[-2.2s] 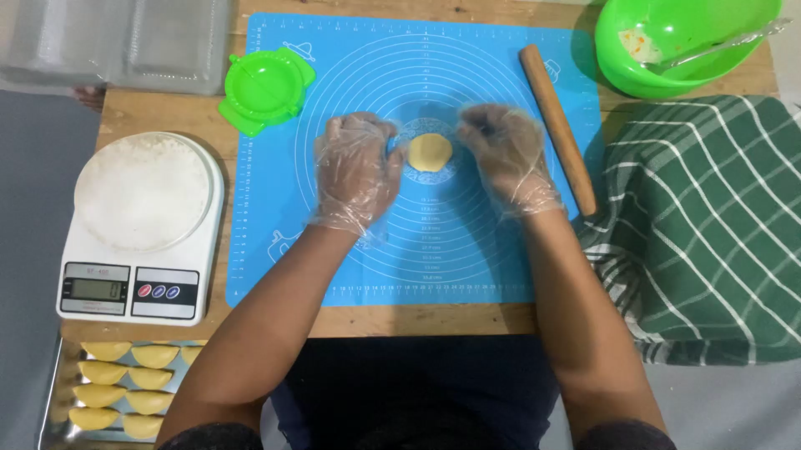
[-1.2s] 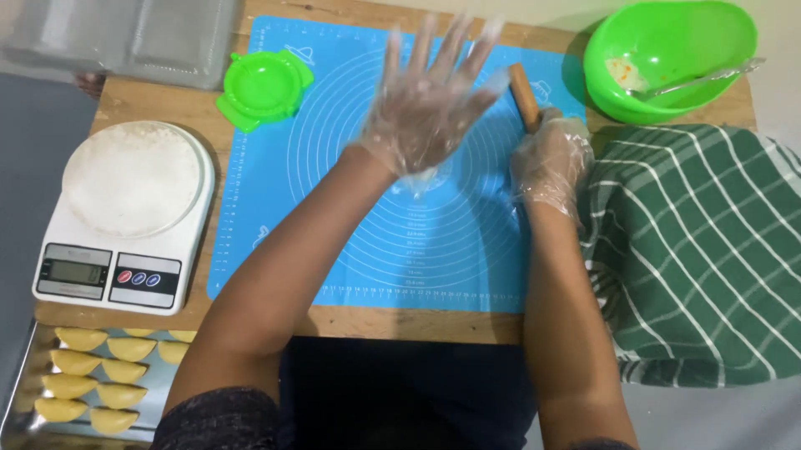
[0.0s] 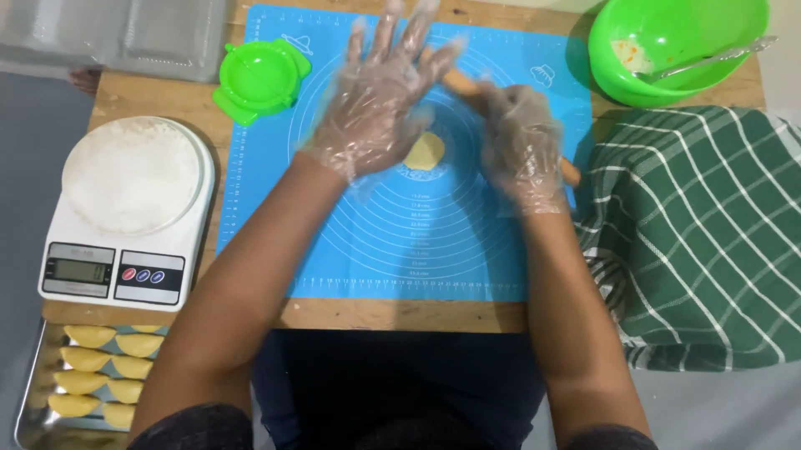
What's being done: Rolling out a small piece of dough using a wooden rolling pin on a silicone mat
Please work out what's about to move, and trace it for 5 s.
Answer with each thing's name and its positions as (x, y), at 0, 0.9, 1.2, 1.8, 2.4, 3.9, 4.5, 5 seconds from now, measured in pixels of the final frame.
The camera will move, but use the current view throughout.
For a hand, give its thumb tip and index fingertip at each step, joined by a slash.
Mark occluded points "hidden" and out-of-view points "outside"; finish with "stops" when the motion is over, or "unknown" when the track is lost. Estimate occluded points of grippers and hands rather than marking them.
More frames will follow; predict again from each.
wooden rolling pin: (503, 116) (425, 137) (424, 145) (433, 162) (432, 157) (431, 132) (436, 155) (435, 176)
left hand: (427, 115)/(460, 32) (382, 126)/(378, 90) (381, 136)/(381, 97) (362, 173)/(381, 145) (366, 164)/(367, 159) (414, 138)/(395, 102) (412, 157)/(408, 137) (389, 180)/(387, 150)
right hand: (488, 114)/(484, 84) (464, 117)/(483, 88) (462, 140)/(482, 98) (460, 201)/(481, 142) (483, 183)/(482, 151) (456, 94)/(470, 57) (465, 151)/(485, 115) (463, 203)/(482, 158)

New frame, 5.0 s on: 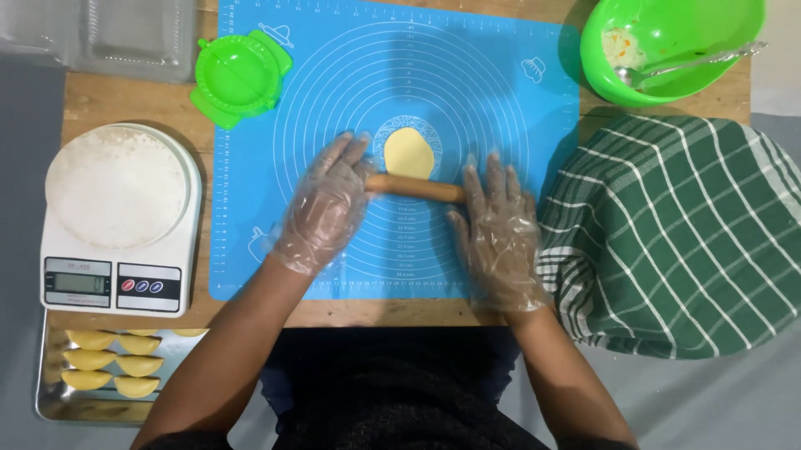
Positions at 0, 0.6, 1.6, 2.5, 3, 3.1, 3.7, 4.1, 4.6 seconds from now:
wooden rolling pin: (423, 189) (421, 143) (418, 177) (421, 155) (427, 173) (429, 177) (425, 200) (418, 170) (415, 153)
left hand: (378, 188)/(375, 156) (388, 116)/(368, 76) (370, 191)/(363, 157) (399, 148)/(390, 107) (405, 172)/(406, 143) (403, 175)/(403, 146) (381, 204)/(373, 175) (388, 163)/(366, 120) (381, 123)/(365, 79)
right hand: (450, 213)/(469, 167) (461, 114)/(475, 82) (454, 184)/(465, 137) (455, 138)/(463, 95) (458, 191)/(479, 143) (458, 200)/(480, 151) (460, 225)/(471, 182) (446, 160)/(449, 123) (442, 120)/(458, 81)

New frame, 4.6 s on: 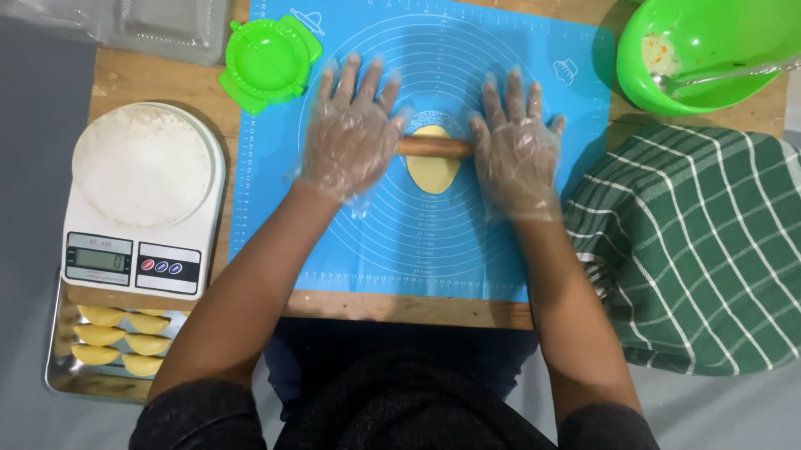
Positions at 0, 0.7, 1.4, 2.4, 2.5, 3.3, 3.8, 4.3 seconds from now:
wooden rolling pin: (441, 148) (441, 192) (442, 150) (458, 164) (459, 164) (459, 153) (449, 194) (453, 134)
left hand: (409, 115)/(395, 70) (391, 199)/(390, 159) (413, 121)/(392, 89) (427, 168)/(412, 143) (430, 172)/(417, 144) (443, 133)/(436, 83) (393, 192)/(392, 164) (424, 103)/(415, 62)
right hand: (471, 116)/(489, 77) (472, 213)/(484, 162) (474, 133)/(493, 87) (491, 124)/(508, 93) (493, 129)/(511, 99) (478, 118)/(505, 74) (470, 215)/(493, 169) (489, 120)/(509, 90)

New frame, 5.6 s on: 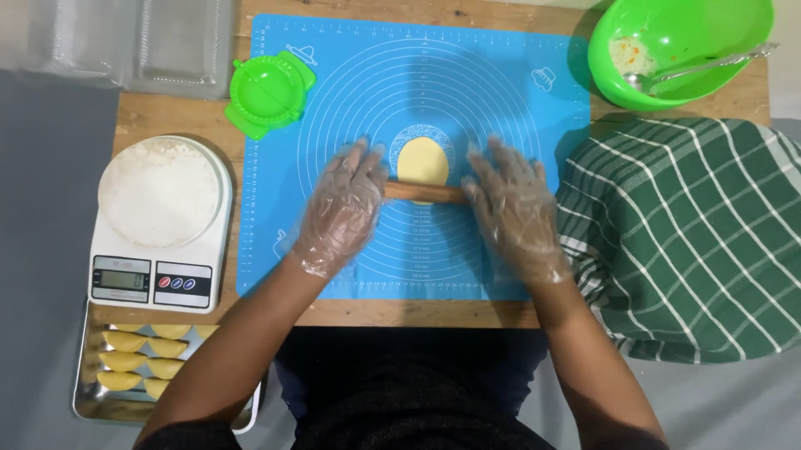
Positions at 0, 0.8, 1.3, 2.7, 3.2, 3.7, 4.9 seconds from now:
wooden rolling pin: (438, 194) (437, 205) (438, 166) (437, 196) (439, 175) (438, 202) (530, 124)
left hand: (390, 178)/(388, 162) (389, 202)/(386, 177) (401, 151)/(387, 118) (393, 208)/(393, 181) (400, 168)/(397, 151) (353, 104)/(370, 98) (417, 141)/(415, 135)
right hand: (465, 184)/(470, 152) (462, 217)/(476, 176) (461, 134)/(480, 102) (461, 208)/(472, 164) (466, 148)/(480, 115) (490, 213)/(484, 193) (431, 170)/(434, 162)

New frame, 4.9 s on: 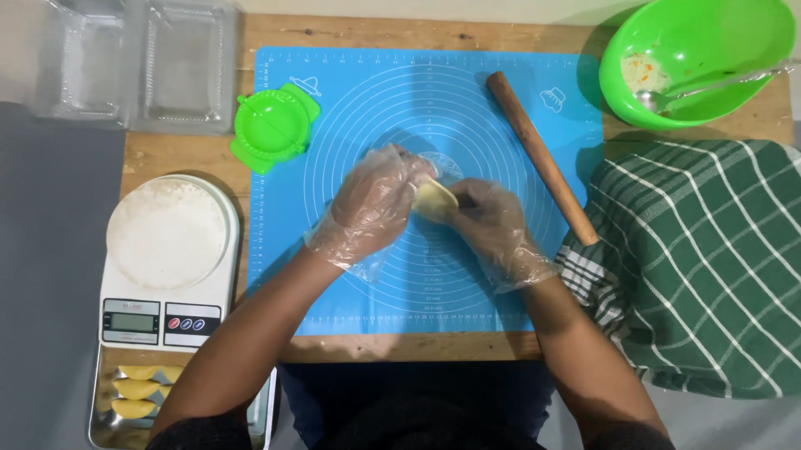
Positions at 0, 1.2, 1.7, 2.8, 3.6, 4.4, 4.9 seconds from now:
wooden rolling pin: (542, 159) (542, 159) (534, 157) (453, 191) (451, 201) (449, 189) (454, 209)
left hand: (426, 180)/(424, 173) (406, 194)/(404, 183) (409, 214)/(408, 166) (404, 190)/(401, 150) (396, 194)/(395, 176) (420, 182)/(417, 145) (412, 201)/(423, 180)
right hand: (441, 205)/(444, 196) (488, 187)/(477, 170) (528, 176)/(537, 154) (471, 188)/(486, 151) (499, 208)/(492, 190) (468, 187)/(484, 143) (465, 247)/(491, 192)

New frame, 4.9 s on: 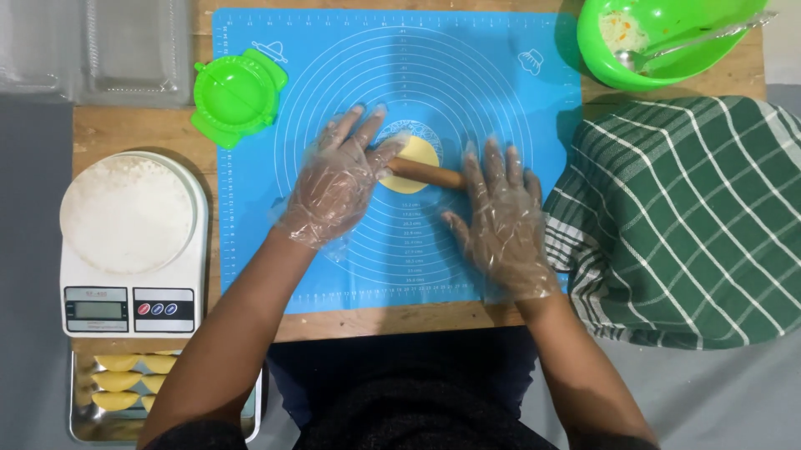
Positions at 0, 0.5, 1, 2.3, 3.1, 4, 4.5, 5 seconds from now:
wooden rolling pin: (432, 175) (428, 188) (426, 150) (425, 160) (422, 153) (417, 188) (420, 165) (422, 180)
left hand: (388, 169)/(398, 147) (377, 171)/(377, 142) (388, 118)/(380, 78) (386, 167)/(366, 136) (388, 162)/(396, 136) (359, 175)/(370, 149) (381, 159)/(365, 124) (367, 211)/(370, 173)
right hand: (444, 215)/(469, 157) (452, 224)/(463, 177) (459, 154)/(470, 110) (447, 152)/(451, 115) (445, 148)/(456, 107) (437, 243)/(460, 190) (453, 154)/(460, 118) (448, 178)/(452, 131)

